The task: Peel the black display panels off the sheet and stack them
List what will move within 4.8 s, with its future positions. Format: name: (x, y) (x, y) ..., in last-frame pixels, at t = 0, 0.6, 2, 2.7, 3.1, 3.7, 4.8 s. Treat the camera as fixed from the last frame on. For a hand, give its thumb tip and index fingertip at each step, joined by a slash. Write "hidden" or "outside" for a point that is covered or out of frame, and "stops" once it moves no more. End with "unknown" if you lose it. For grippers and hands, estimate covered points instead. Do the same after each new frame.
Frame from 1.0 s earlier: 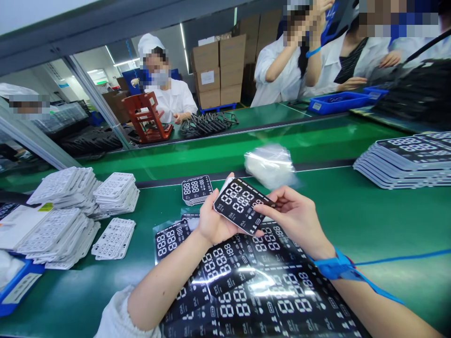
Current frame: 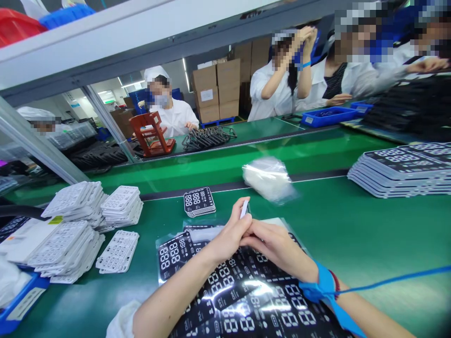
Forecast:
black display panel: (247, 210) (246, 209) (238, 221) (199, 198) stops
white plastic plate: (244, 210) (242, 209) (234, 220) (199, 200) hidden hidden hidden
white plastic plate: (118, 251) (118, 251) (118, 251) (118, 251) (118, 251) (118, 251) (126, 256)
left hand: (250, 211)/(249, 198) (250, 211)/(249, 199) (242, 206)/(238, 195) (196, 195)/(183, 185) (195, 201)/(185, 185) (222, 292)/(203, 232) (127, 279)/(134, 240)
right hand: (241, 235)/(245, 244) (239, 234)/(249, 246) (248, 217)/(253, 228) (278, 190)/(281, 196) unknown

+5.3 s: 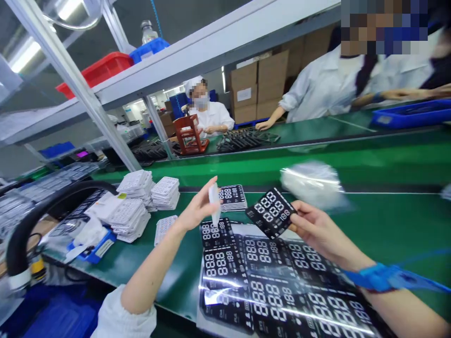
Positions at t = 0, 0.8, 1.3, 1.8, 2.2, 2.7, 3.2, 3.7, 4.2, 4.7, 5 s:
black display panel: (271, 213) (280, 205) (279, 205) (276, 207) (276, 208) (285, 217) (285, 207) (283, 209) (283, 212) (274, 223) (226, 183)
white plastic plate: (214, 203) (268, 210) (269, 209) (270, 210) (271, 211) (278, 219) (280, 213) (279, 212) (278, 214) (268, 222) (223, 187)
left hand: (219, 204)/(218, 179) (253, 190)/(287, 197) (253, 191)/(285, 193) (256, 191)/(285, 194) (255, 192)/(281, 191) (282, 206)/(287, 207) (290, 209)/(291, 214) (287, 209)/(291, 213) (293, 208)/(291, 215) (280, 202)/(276, 204) (224, 177)/(225, 170)
right hand: (290, 214)/(290, 214) (293, 208)/(311, 211) (292, 210)/(309, 214) (290, 210)/(307, 215) (290, 213)/(306, 217) (276, 236)/(290, 235) (277, 231)/(286, 242) (274, 231)/(283, 243) (270, 234)/(292, 243) (277, 217)/(287, 228) (325, 191)/(326, 200)

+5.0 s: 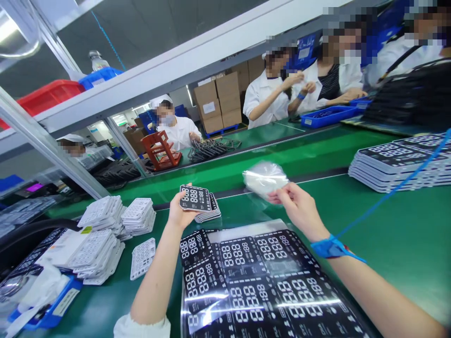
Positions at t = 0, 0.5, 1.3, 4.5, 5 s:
black display panel: hidden hidden hidden (246, 190) (242, 211)
white plastic plate: (143, 258) (143, 258) (143, 258) hidden (237, 215)
clear protective film: (268, 195) (267, 192) (261, 182) hidden hidden
left hand: (193, 192)/(194, 185) (201, 197)/(193, 191) (222, 301)/(210, 249) unknown
right hand: (273, 191)/(276, 198) (275, 186)/(279, 195) (254, 189)/(259, 186) (265, 193)/(261, 195) (253, 208)/(265, 209)

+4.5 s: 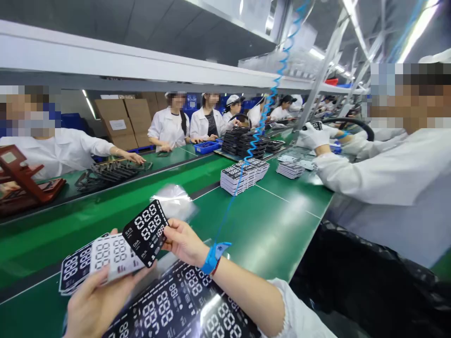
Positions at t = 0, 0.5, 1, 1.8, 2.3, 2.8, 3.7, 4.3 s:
black display panel: (147, 232) (148, 259) (148, 263) (147, 265) (152, 258) (153, 257) (91, 261) (94, 264)
white plastic plate: hidden (133, 269) (134, 269) (140, 271) (146, 261) (145, 261) (94, 263) hidden
clear protective film: hidden hidden hidden hidden hidden hidden (158, 238) (168, 208)
right hand: (166, 229)/(167, 230) (155, 253)/(170, 246) (154, 258)/(168, 250) (154, 261)/(167, 255) (131, 323)/(154, 296) (133, 314)/(153, 300) (173, 225)/(182, 230) (166, 213)/(174, 210)

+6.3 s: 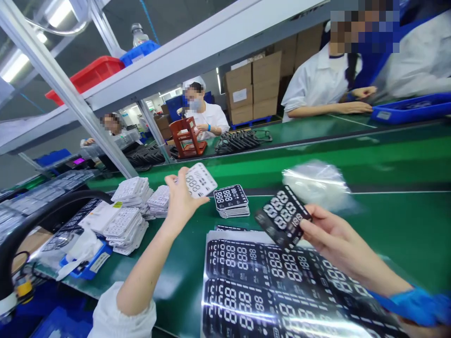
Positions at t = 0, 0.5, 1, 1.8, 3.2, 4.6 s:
black display panel: (283, 217) (294, 207) (286, 220) (283, 221) (288, 220) (230, 192)
white plastic plate: (199, 181) (286, 239) (271, 217) (274, 220) (282, 220) (230, 195)
left hand: (208, 202)/(191, 173) (278, 223)/(293, 222) (256, 197)/(266, 189) (255, 198)/(267, 190) (288, 220)/(287, 210) (227, 191)/(212, 180)
right hand: (300, 219)/(300, 221) (307, 213)/(310, 217) (299, 222)/(319, 225) (298, 223)/(317, 226) (279, 246)/(290, 259) (334, 197)/(342, 209)

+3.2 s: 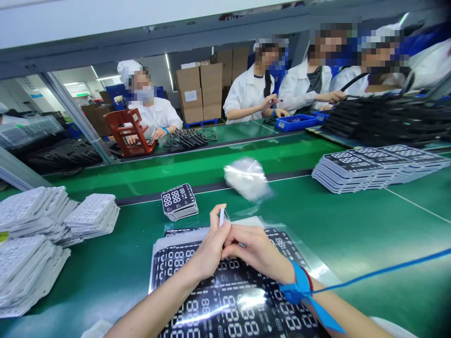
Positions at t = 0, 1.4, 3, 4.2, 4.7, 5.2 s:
black display panel: (226, 218) (177, 196) (176, 200) stops
black display panel: hidden hidden hidden (238, 243) (239, 242) (231, 233)
white plastic plate: (222, 219) (178, 198) hidden hidden hidden hidden
sheet of black display panels: (229, 286) (229, 286) (229, 286) (229, 286) (226, 299) (212, 288)
left hand: (226, 218)/(227, 207) (175, 194)/(159, 184) outside/(299, 327) (233, 286)/(221, 239) (233, 292)/(217, 238) (113, 211)/(86, 204)
right hand: (219, 248)/(229, 256) (257, 191)/(262, 199) unknown

